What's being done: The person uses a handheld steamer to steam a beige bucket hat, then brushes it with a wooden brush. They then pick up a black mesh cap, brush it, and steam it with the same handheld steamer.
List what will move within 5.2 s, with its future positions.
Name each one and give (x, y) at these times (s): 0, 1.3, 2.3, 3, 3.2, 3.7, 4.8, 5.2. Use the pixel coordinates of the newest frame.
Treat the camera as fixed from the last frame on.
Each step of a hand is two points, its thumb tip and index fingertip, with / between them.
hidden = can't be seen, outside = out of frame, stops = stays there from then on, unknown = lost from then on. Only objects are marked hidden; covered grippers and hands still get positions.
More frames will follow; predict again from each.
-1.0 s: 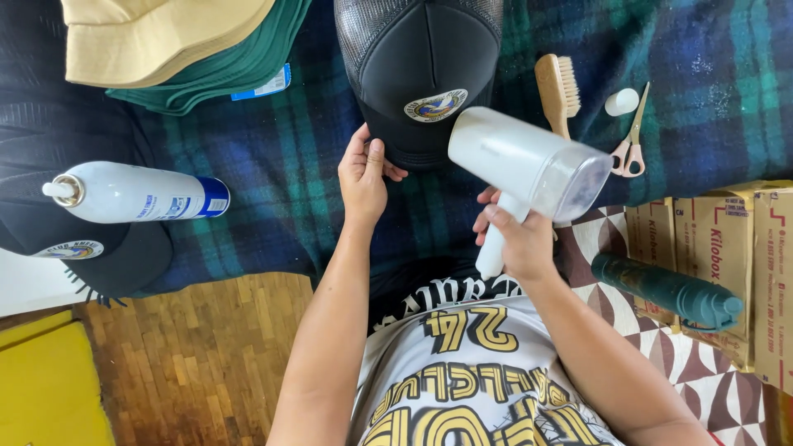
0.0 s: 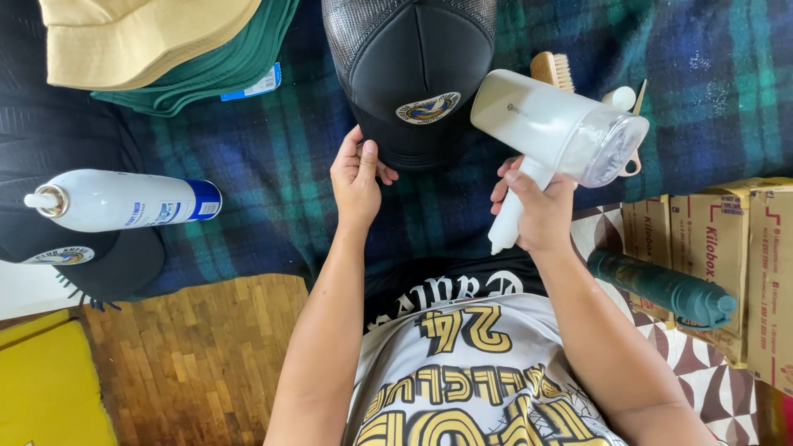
white handheld steamer: (553, 134) (344, 189) (539, 150) (534, 164) (555, 128) (505, 176) (339, 184) (488, 184)
left hand: (367, 144)/(369, 123) (216, 193)/(250, 149) (371, 155)/(351, 125) (372, 155)/(352, 126) (371, 155)/(351, 126) (362, 162)/(353, 127) (252, 176)/(266, 145) (267, 171)/(280, 146)
right hand: (507, 171)/(509, 172) (364, 241)/(385, 207) (513, 183)/(508, 182) (504, 191)/(500, 196) (520, 161)/(511, 169) (476, 218)/(475, 227) (364, 229)/(380, 208) (470, 223)/(478, 233)

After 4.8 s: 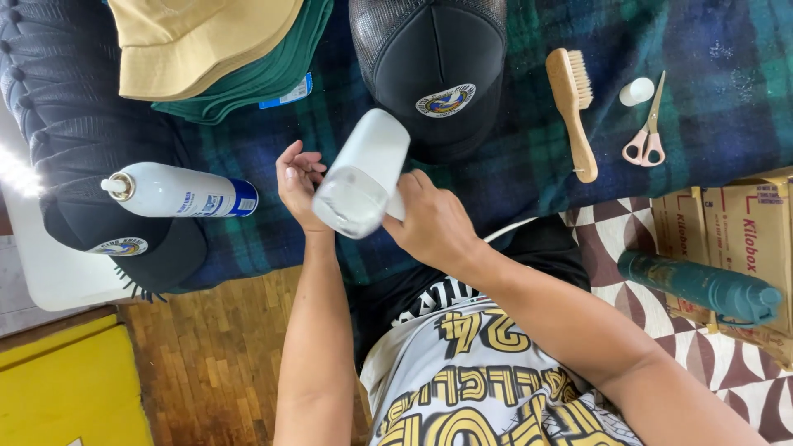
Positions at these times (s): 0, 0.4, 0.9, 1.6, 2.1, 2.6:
white handheld steamer: (364, 173) (506, 171) (528, 167) (561, 112) (558, 114) (573, 69)
left hand: (286, 170)/(299, 143) (300, 164)/(311, 142) (306, 163)/(314, 142) stops
right hand: (388, 216)/(403, 196) (490, 209)/(497, 219) (505, 193)/(503, 197) (533, 150)/(521, 153) (534, 150)/(523, 152) (522, 109)/(515, 146)

